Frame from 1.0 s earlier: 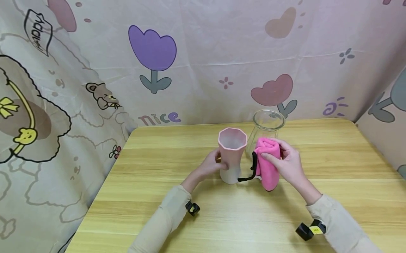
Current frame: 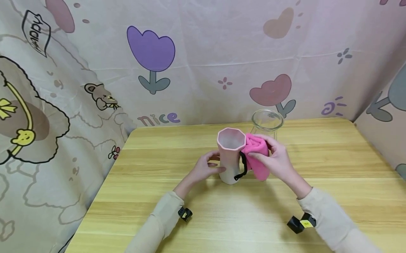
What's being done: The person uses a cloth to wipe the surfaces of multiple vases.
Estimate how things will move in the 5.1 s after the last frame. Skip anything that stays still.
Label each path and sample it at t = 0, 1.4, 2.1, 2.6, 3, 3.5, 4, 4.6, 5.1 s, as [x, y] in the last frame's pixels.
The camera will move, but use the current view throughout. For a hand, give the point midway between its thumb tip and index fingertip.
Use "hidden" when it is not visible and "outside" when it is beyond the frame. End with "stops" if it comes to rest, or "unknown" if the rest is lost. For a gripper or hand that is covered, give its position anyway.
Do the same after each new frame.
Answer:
pink cloth with black trim: [256, 156] [256, 176] [258, 157] [256, 154] [256, 158] [255, 174] [259, 182] [256, 174] [257, 160]
right hand: [248, 146] [238, 164] [252, 140] [250, 140] [247, 145] [239, 161] [238, 173] [239, 161] [249, 144]

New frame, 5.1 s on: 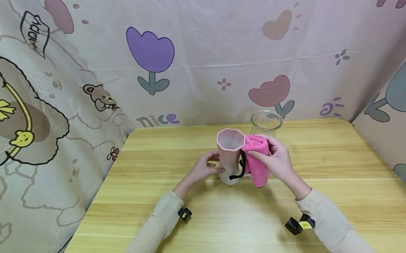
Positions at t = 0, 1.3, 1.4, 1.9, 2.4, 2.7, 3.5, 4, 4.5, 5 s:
pink cloth with black trim: [256, 160] [266, 165] [266, 165] [268, 167] [266, 168] [265, 170] [255, 156] [253, 173] [259, 181] [259, 180]
right hand: [249, 145] [260, 147] [260, 148] [261, 150] [257, 152] [256, 154] [245, 146] [238, 161] [236, 172] [237, 170]

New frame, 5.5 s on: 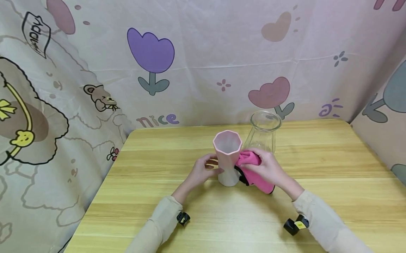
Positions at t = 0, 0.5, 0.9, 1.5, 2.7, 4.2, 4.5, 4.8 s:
pink cloth with black trim: [253, 173] [256, 156] [255, 164] [254, 177] [256, 180] [266, 163] stops
right hand: [238, 160] [247, 143] [242, 151] [236, 163] [235, 167] [259, 146] stops

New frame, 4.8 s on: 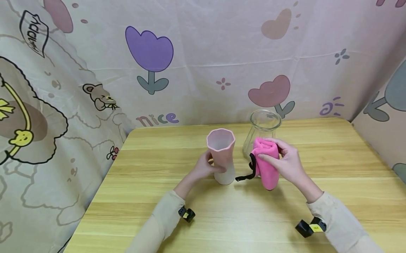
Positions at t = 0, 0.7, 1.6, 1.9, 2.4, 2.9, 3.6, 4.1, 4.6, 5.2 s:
pink cloth with black trim: [266, 164] [256, 156] [248, 169] [251, 177] [256, 179] [249, 171] [249, 154] [248, 168] [251, 175] [256, 179]
right hand: [259, 148] [246, 144] [232, 157] [231, 165] [231, 174] [232, 159] [236, 143] [232, 155] [231, 163] [231, 174]

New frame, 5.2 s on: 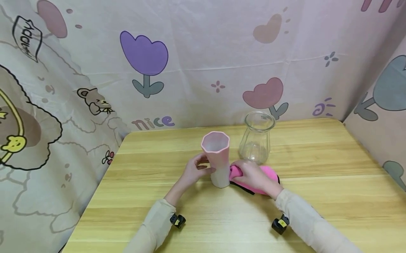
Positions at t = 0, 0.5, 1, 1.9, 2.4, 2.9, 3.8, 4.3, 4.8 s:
pink cloth with black trim: [252, 180] [244, 170] [244, 157] [256, 163] [255, 166] [248, 159] [245, 175] [251, 181] [246, 174]
right hand: [227, 175] [227, 159] [234, 144] [248, 148] [246, 151] [236, 145] [226, 163] [227, 175] [226, 162]

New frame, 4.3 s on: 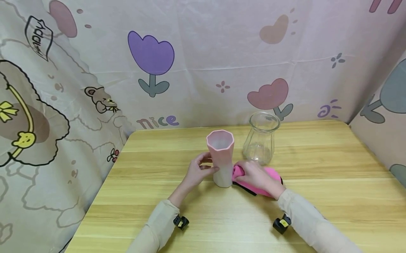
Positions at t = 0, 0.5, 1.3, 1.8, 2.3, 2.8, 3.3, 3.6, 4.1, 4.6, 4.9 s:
pink cloth with black trim: [255, 181] [250, 174] [248, 155] [247, 168] [251, 178] [254, 181] [251, 176] [248, 166] [255, 160] [296, 177] [315, 186]
left hand: [213, 163] [213, 163] [213, 162] [213, 162] [213, 163] [213, 162] [212, 163] [212, 162] [212, 162] [198, 167] [191, 168]
right hand: [230, 175] [230, 162] [235, 141] [231, 155] [230, 166] [230, 174] [230, 165] [232, 153] [245, 144] [283, 153] [300, 161]

